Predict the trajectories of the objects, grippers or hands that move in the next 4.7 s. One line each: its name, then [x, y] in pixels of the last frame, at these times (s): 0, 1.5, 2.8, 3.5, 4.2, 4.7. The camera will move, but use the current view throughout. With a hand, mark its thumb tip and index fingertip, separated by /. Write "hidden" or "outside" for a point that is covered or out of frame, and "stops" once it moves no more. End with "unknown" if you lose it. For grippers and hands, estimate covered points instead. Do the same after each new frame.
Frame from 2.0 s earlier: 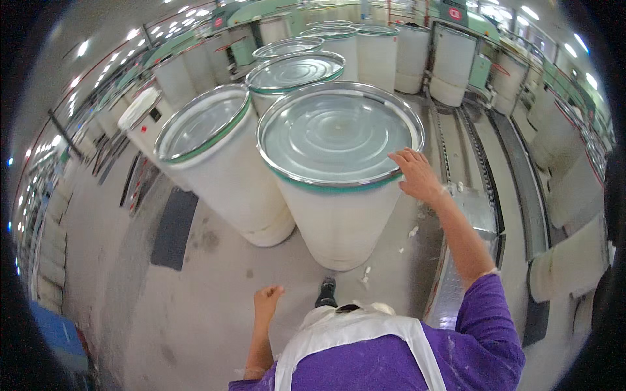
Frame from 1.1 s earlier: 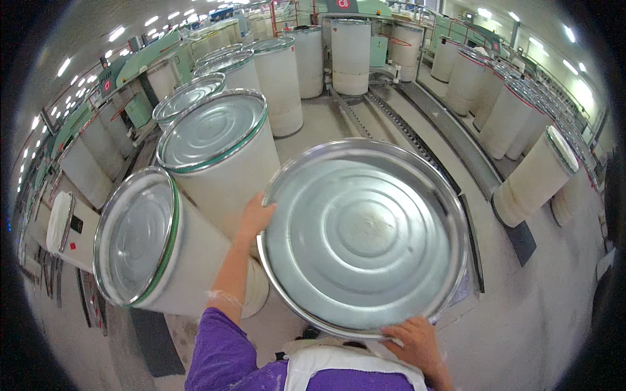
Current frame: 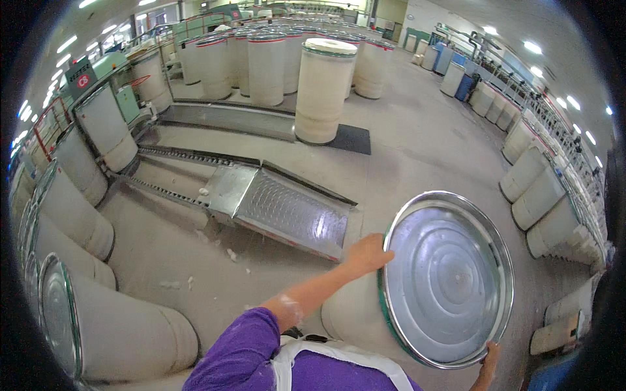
empty white can with green band: [425, 283] [284, 139] [165, 104] [161, 99] [128, 99] [114, 109]
left hand: [389, 253]/[381, 246] [244, 183]/[244, 185] [165, 256]/[164, 260] [114, 165]/[113, 167] [116, 120]/[118, 120] [97, 184]/[96, 187]
right hand: [490, 343]/[487, 343] [364, 104]/[365, 101] [189, 41]/[188, 40] [174, 69]/[175, 67] [145, 84]/[148, 81] [124, 83]/[126, 80]

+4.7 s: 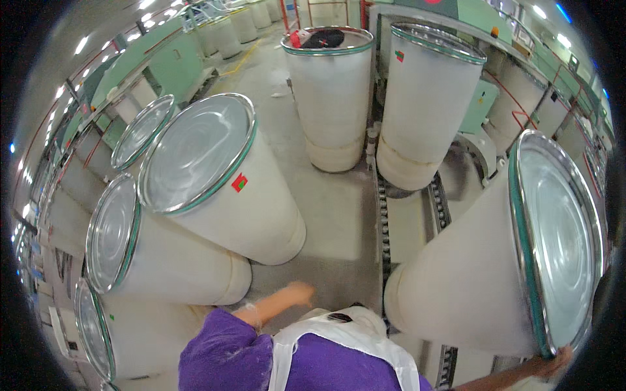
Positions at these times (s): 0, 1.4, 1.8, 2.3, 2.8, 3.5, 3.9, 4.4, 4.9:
left hand: [310, 306]/[307, 295] [275, 113]/[274, 114] [229, 145]/[227, 147] [218, 120]/[218, 123] [222, 73]/[222, 75] [222, 63]/[221, 65] [231, 52]/[230, 54] [224, 45]/[224, 47] [224, 20]/[224, 20]
right hand: [556, 348]/[564, 345] [286, 21]/[288, 20] [255, 34]/[256, 32] [245, 73]/[245, 75] [265, 70]/[267, 71] [255, 50]/[256, 52] [260, 47]/[262, 48] [253, 35]/[253, 36] [258, 33]/[259, 33]

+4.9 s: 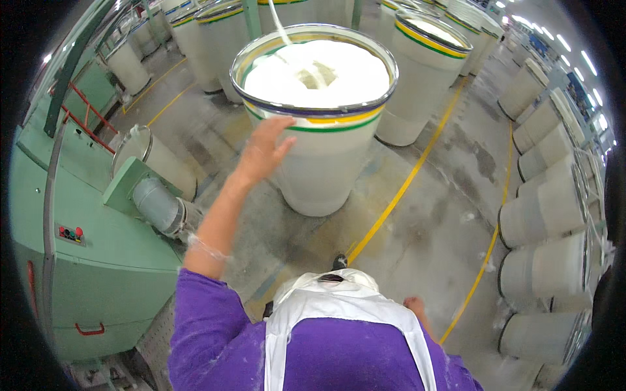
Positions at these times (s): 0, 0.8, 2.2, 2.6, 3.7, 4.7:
coil of white cotton sliver: [433, 31] [433, 31] [433, 31] [433, 31] [433, 31] [421, 24]
left hand: [292, 141]/[291, 123] [260, 70]/[264, 65] [329, 83]/[331, 84] [369, 60]/[370, 62] [399, 18]/[397, 18] [430, 37]/[426, 39]
right hand: [405, 300]/[405, 304] [329, 107]/[328, 102] [325, 30]/[322, 27] [419, 37]/[419, 39] [440, 44]/[446, 55] [443, 42]/[440, 44]

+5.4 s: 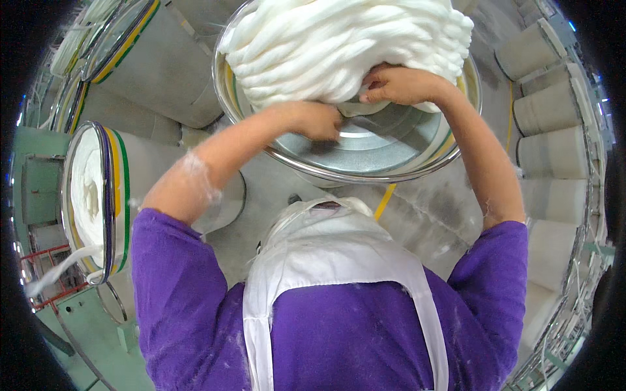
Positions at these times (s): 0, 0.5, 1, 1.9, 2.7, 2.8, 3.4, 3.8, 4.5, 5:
white can with yellow and green bands: [347, 112] [347, 112] [347, 112] [347, 112] [347, 112] [347, 112] [325, 68] [282, 43] stops
coil of white cotton sliver: [344, 47] [351, 34] [350, 30] [354, 65] [359, 18] [368, 61] [334, 28] [334, 28] [265, 20] [261, 21]
left hand: [343, 143]/[335, 135] [332, 69]/[322, 67] [334, 75]/[325, 73] [389, 177]/[374, 178] [380, 120]/[362, 87] [400, 181]/[382, 150] [246, 97]/[228, 79] [168, 78]/[169, 75] [333, 87]/[327, 104] [299, 64]/[299, 66]
right hand: [365, 101]/[362, 86] [340, 140]/[332, 119] [324, 128]/[312, 102] [448, 139]/[440, 134] [529, 124]/[528, 119] [527, 110]/[528, 105] [432, 74]/[435, 75] [349, 83]/[348, 67] [340, 75]/[341, 79] [321, 105]/[322, 111]

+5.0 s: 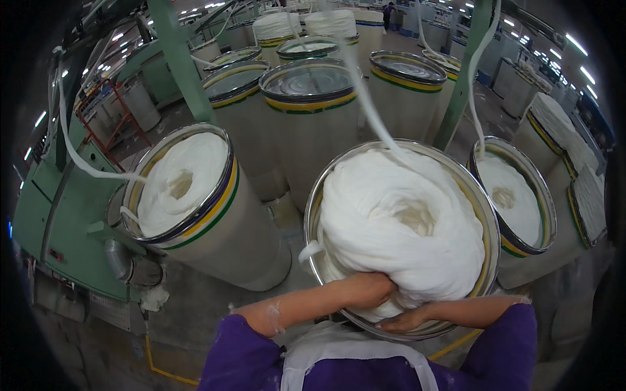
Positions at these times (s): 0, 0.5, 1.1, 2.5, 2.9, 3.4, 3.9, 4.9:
coil of white cotton sliver: [401, 225] [400, 218] [434, 228] [492, 201] stops
coil of white cotton sliver: [509, 197] [509, 197] [509, 197] [509, 197] [526, 206] [518, 211] [514, 199] [522, 176]
left hand: [388, 297]/[387, 294] [322, 245]/[304, 212] outside [446, 289]/[443, 291] [515, 254]/[517, 252] [524, 262]/[509, 269] [533, 215]/[524, 213] [510, 203]/[503, 203]
right hand: [375, 326]/[374, 321] [390, 291]/[404, 262] [405, 263]/[406, 260] [536, 258]/[532, 262] [535, 239]/[529, 239] [538, 228]/[530, 225] [551, 226]/[549, 225] [528, 208]/[521, 202]

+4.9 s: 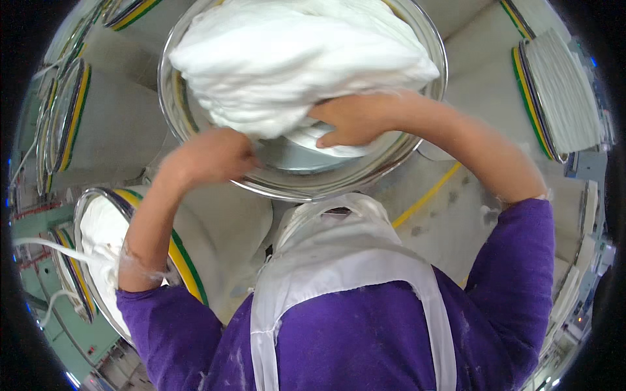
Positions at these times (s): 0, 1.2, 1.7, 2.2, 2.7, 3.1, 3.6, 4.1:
coil of white cotton sliver: [301, 64] [292, 57] [289, 62] [268, 55] [262, 70] [242, 30] [234, 24] [235, 48]
left hand: [250, 162]/[238, 164] [238, 136]/[233, 126] [365, 134]/[352, 118] [371, 69]/[355, 54] [365, 138]/[358, 138] [320, 62]/[298, 53] [342, 28]/[311, 20] [355, 30]/[323, 18]
right hand: [321, 148]/[316, 122] [351, 162]/[358, 146] [328, 171]/[321, 158] [386, 103]/[391, 94] [364, 82]/[355, 72] [407, 129]/[407, 116] [517, 141]/[520, 135] [358, 138]/[337, 107]

